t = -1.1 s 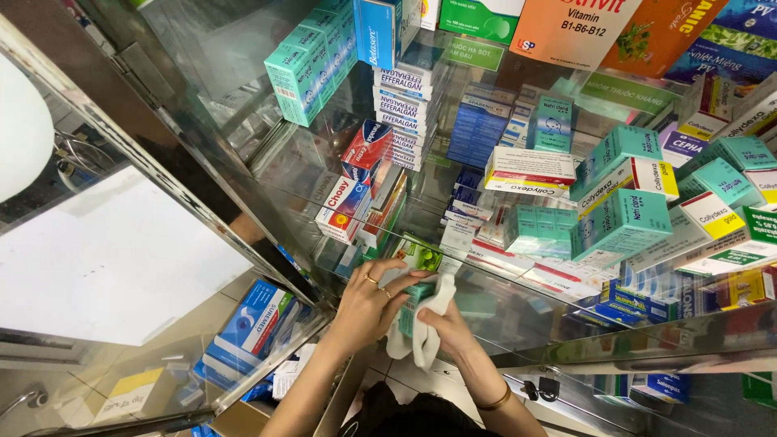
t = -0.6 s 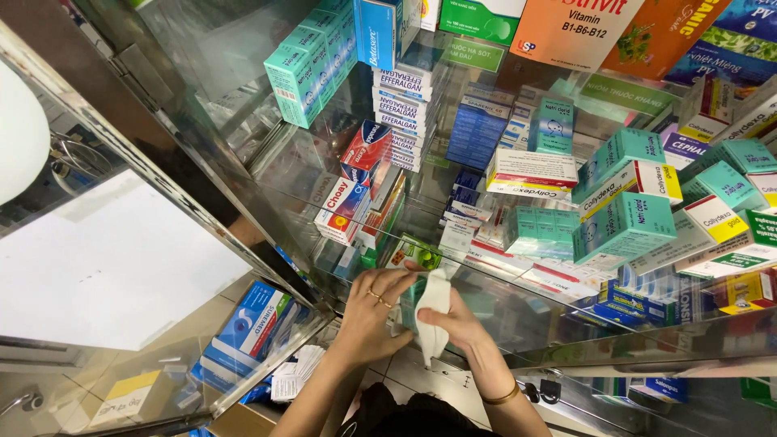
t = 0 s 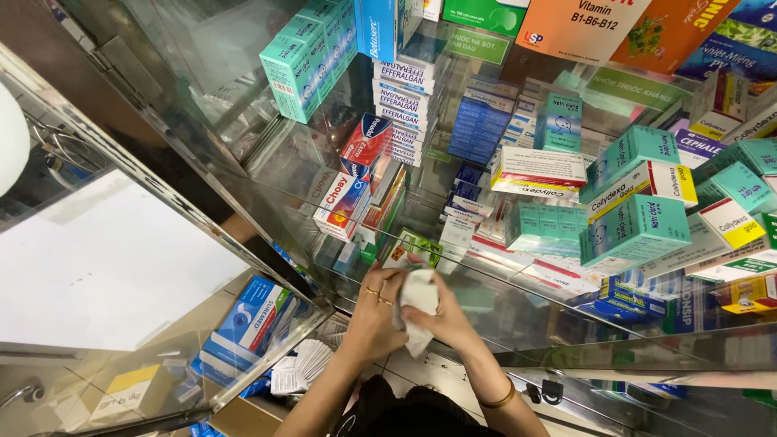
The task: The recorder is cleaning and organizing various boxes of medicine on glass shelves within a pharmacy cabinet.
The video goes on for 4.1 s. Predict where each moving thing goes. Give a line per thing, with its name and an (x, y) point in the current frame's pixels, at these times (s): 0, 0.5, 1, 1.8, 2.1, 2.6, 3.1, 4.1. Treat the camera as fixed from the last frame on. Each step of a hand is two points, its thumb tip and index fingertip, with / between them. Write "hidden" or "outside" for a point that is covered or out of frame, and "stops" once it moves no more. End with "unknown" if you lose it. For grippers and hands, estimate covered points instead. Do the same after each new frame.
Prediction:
white cleaning cloth: (418, 308) (428, 303) (434, 319) (422, 322) (421, 320) (430, 299) stops
teal Natri clorid medicine box: (399, 310) (409, 304) (420, 297) (405, 295) (399, 289) (299, 228) (249, 88) (278, 98)
left hand: (417, 321)/(408, 274) (424, 335)/(419, 278) (422, 331)/(413, 273) (415, 321)/(401, 272) (398, 321)/(393, 275) (329, 236)/(281, 221) (294, 113)/(261, 71) (568, 141)/(577, 87)
right hand: (408, 309)/(411, 276) (429, 272)/(425, 275) (437, 285)/(417, 257) (426, 296)/(414, 290) (407, 310)/(408, 295) (426, 288)/(427, 264) stops

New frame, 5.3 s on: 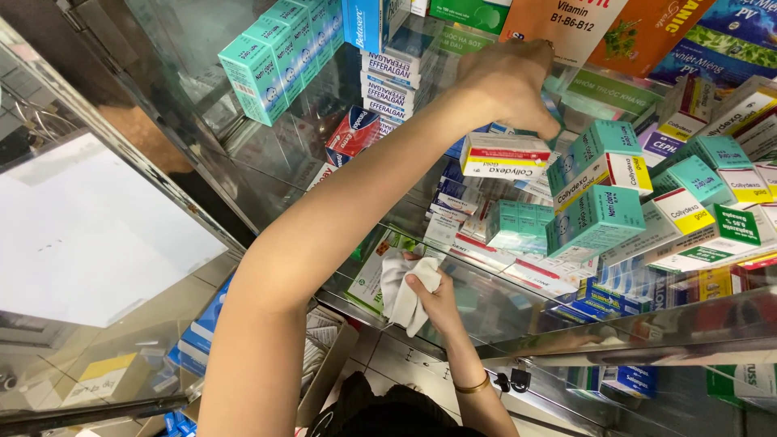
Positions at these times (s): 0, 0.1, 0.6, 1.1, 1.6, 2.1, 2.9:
white cleaning cloth: (408, 289) (408, 289) (425, 310) (408, 315) (416, 308) (413, 309) (432, 310)
teal Natri clorid medicine box: (546, 109) (543, 106) (373, 235) (390, 291) (399, 324) (405, 322) (415, 318)
left hand: (542, 134)/(537, 70) (541, 116)/(534, 47) (388, 276)/(337, 175) (393, 319)/(388, 268) (401, 339)/(403, 288) (405, 335)/(402, 287) (414, 344)/(400, 287)
right hand: (408, 276)/(407, 261) (409, 276)/(407, 262) (450, 267)/(422, 258) (394, 317)/(397, 253) (413, 279)/(404, 278) (403, 294)/(405, 279) (431, 282)/(414, 279)

